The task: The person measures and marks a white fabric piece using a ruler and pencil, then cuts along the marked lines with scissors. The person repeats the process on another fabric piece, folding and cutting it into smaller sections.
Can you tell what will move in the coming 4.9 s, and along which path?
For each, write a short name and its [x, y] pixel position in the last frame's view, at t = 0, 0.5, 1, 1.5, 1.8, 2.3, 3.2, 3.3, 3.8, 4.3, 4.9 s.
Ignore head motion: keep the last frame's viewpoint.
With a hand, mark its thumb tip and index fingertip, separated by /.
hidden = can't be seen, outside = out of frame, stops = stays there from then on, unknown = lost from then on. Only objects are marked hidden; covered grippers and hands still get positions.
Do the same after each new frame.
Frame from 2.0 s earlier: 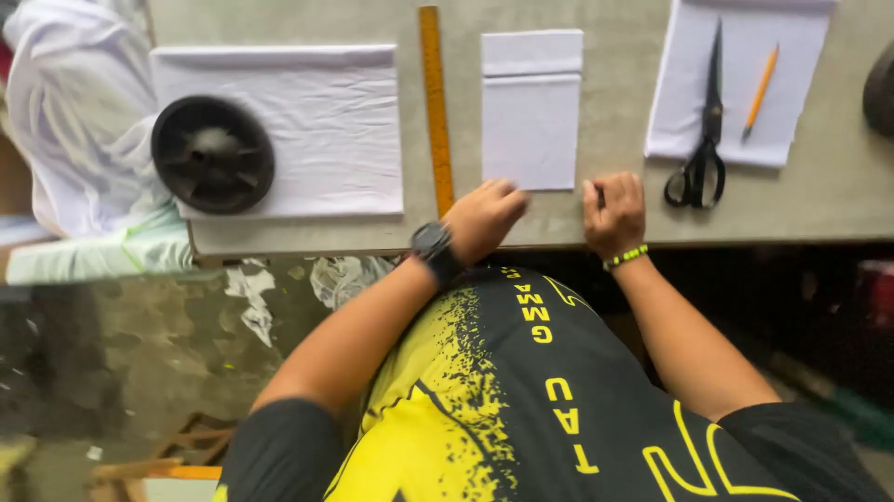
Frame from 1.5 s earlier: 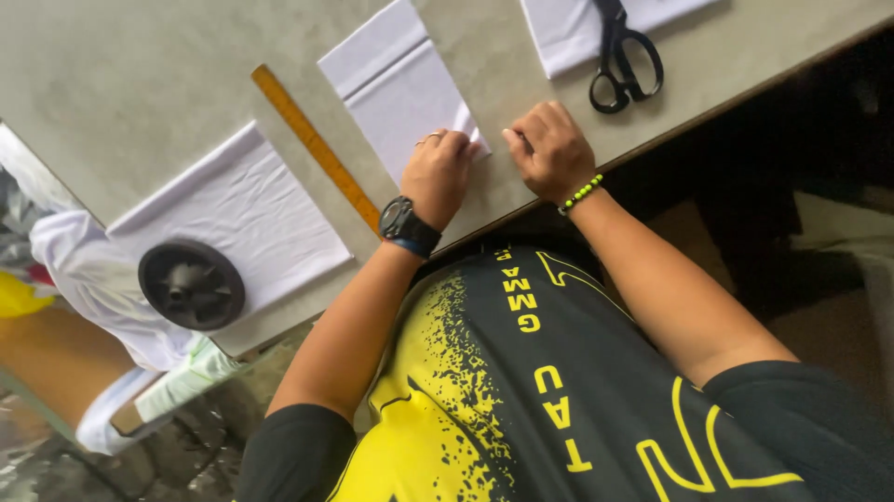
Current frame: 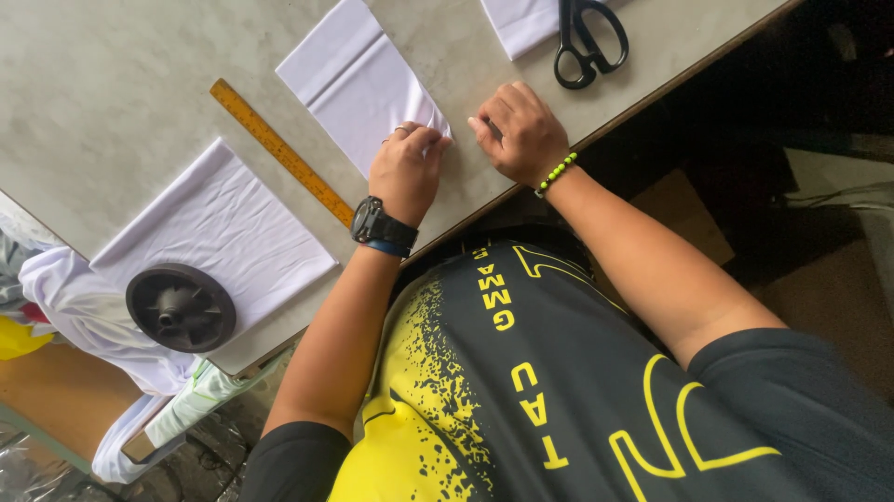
narrow white fabric piece: [363, 92] [365, 91] [364, 89] [364, 88] [363, 88] [362, 93] [306, 53] [253, 19] outside outside outside
black scissors: [577, 20] [577, 20] [577, 20] [577, 20] [577, 20] [577, 20] [577, 20] [577, 20] [577, 20] [577, 20] outside
left hand: [444, 142]/[438, 143] [426, 138]/[425, 139] [447, 142]/[433, 143] [431, 140]/[428, 132] [452, 146]/[433, 142] [450, 146]/[437, 120] [213, 22]/outside outside outside [108, 18]/outside [516, 64]/[516, 54]
right hand: [474, 119]/[487, 122] [473, 119]/[486, 124] [473, 118]/[486, 122] [473, 118]/[485, 122] [472, 117]/[485, 121] [469, 122]/[481, 122] outside outside outside outside [579, 58]/[599, 26]

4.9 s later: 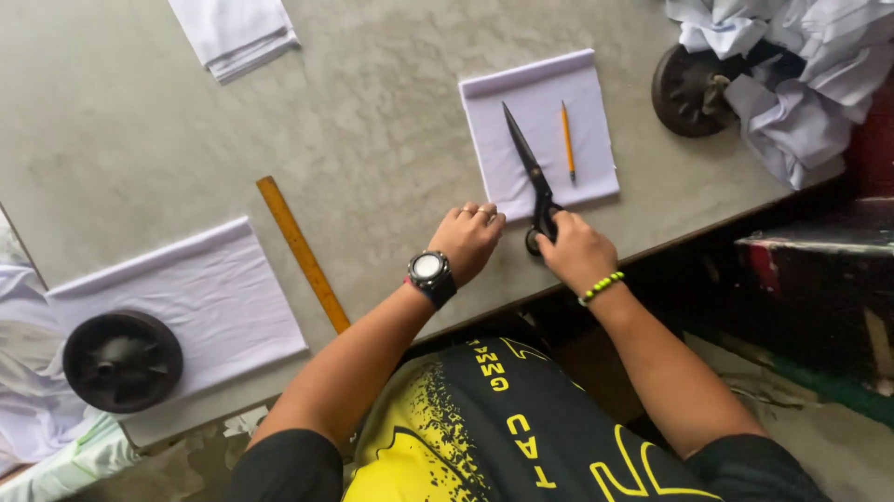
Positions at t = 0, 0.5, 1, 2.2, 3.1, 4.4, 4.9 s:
square white fabric piece: [539, 135] [544, 136] [534, 136] [408, 214] [413, 217] [409, 222] [408, 224]
yellow pencil: [567, 141] [567, 141] [572, 137] [592, 106] stops
black scissors: [538, 188] [655, 162] stops
left hand: [496, 230]/[498, 224] [457, 89]/[467, 87] [477, 85]/[467, 76] [384, 286]/[358, 279] [322, 202]/[316, 211] [313, 209]/[312, 211] [317, 216]/[312, 230]
right hand: [540, 238]/[555, 221] [644, 219]/[654, 213] [586, 167]/[594, 166] [477, 225]/[501, 220] [485, 221]/[502, 221] [478, 232]/[488, 226] [475, 225]/[496, 229]

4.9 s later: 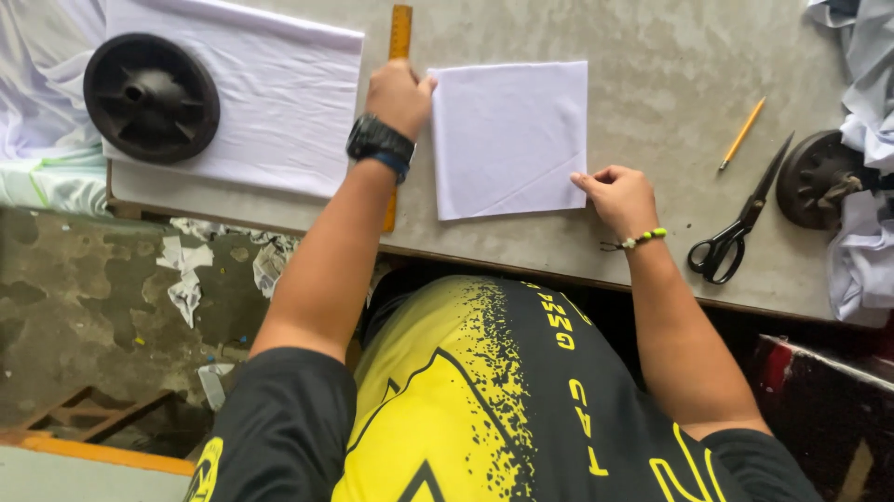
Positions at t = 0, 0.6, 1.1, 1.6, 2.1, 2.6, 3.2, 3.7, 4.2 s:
yellow pencil: [742, 134] [742, 134] [751, 110] [756, 139] [761, 171] [761, 171] [761, 171] [772, 160] [782, 148]
left hand: [433, 77]/[417, 89] [431, 96]/[417, 106] [383, 149]/[372, 142] [416, 177]/[413, 185] [451, 204]/[440, 211] [444, 211]/[439, 216] [426, 184]/[415, 184] [395, 130]/[368, 123] [384, 136]/[390, 130]
right hand: [574, 177]/[588, 193] [537, 130]/[573, 80] [690, 120]/[716, 103] [718, 120]/[735, 119] [593, 167]/[607, 164] [561, 186]/[568, 170] [561, 179]/[579, 157] [755, 144]/[773, 140] [745, 174]/[763, 163]

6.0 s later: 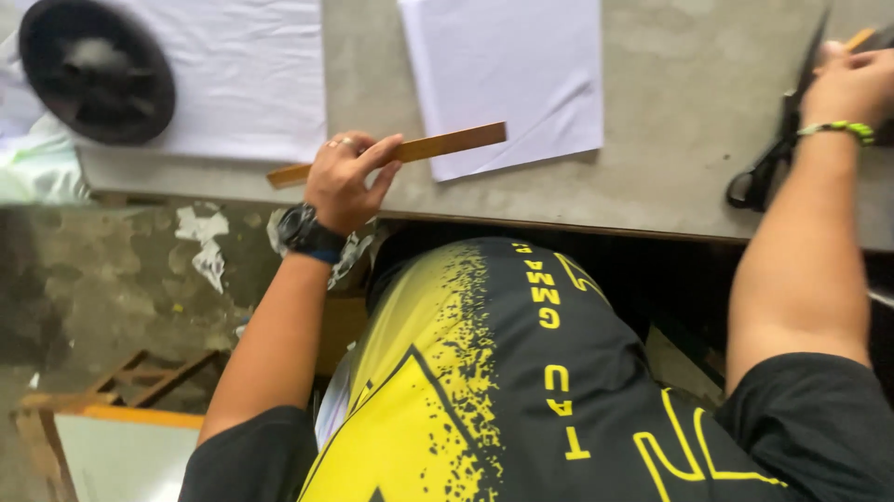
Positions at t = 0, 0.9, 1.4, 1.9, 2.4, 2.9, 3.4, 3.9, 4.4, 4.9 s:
orange ruler: [390, 155] [408, 164] [409, 166] [419, 165] [419, 164] [420, 164] [421, 165] [424, 163] [424, 160] [422, 148]
yellow pencil: [855, 40] [781, 71] [702, 103] [647, 131] [640, 142] [602, 165] [572, 170] [567, 163] [562, 163] [602, 141]
left hand: [396, 160]/[398, 138] [421, 160]/[430, 136] [417, 162]/[424, 138] [426, 162]/[433, 134] [424, 162]/[430, 136] [423, 164]/[429, 137] [425, 165]/[431, 141] [426, 166]/[431, 142] [426, 165]/[431, 141] [423, 158]/[423, 131]

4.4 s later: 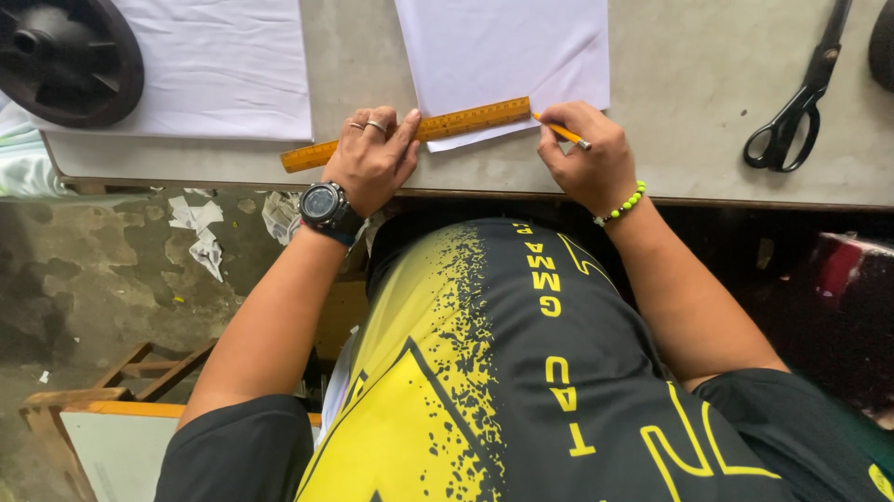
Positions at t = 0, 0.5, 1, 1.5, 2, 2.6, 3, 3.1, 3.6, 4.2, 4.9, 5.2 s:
orange ruler: [407, 134] [405, 127] outside outside outside outside outside outside [498, 9] [516, 28] stops
yellow pencil: [562, 131] [605, 108] [616, 35] [607, 1] outside outside outside outside outside outside outside outside
left hand: [416, 142]/[419, 115] [412, 135]/[410, 105] outside outside outside outside outside outside outside [518, 94]/outside [521, 94]/outside [520, 94]/outside
right hand: [548, 122]/[543, 120] [584, 98]/[580, 93] [594, 28]/[594, 21] outside outside outside outside outside outside outside outside outside

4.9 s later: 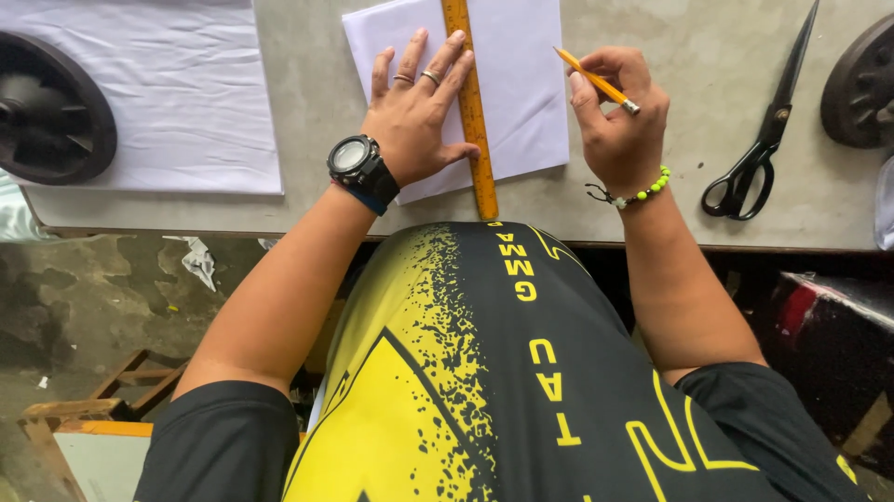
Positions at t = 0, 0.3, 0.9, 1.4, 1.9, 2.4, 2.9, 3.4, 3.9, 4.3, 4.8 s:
orange ruler: [471, 102] [470, 101] [467, 102] [466, 102] [462, 111] [453, 99] [442, 109] [256, 109] stops
yellow pencil: [596, 79] [592, 80] [511, 40] [494, 29] [574, 218] [685, 38] [520, 106] [415, 155] [390, 143] [339, 71] [225, 42]
black scissors: [767, 137] [767, 137] [767, 137] [767, 137] [767, 137] [767, 137] [767, 137] [767, 137] [761, 133] [752, 138] [595, 258]
left hand: [477, 152]/[467, 52] [477, 151]/[467, 54] [475, 151]/[465, 52] [475, 148]/[466, 51] [469, 149]/[466, 42] [462, 102]/[429, 122] [448, 100]/[424, 118] [360, 135]/[359, 123] [386, 125]/[379, 133] [342, 85]/[329, 74] [229, 56]/[189, 22]
right hand: [582, 73]/[586, 66] [578, 74]/[582, 67] [506, 47]/[500, 28] [487, 37]/[479, 15] [569, 223]/[561, 209] [693, 85]/[676, 49] [531, 132]/[534, 123] [427, 186]/[426, 175] [701, 181]/[738, 165] [710, 196]/[731, 182] [577, 307]/[589, 309]

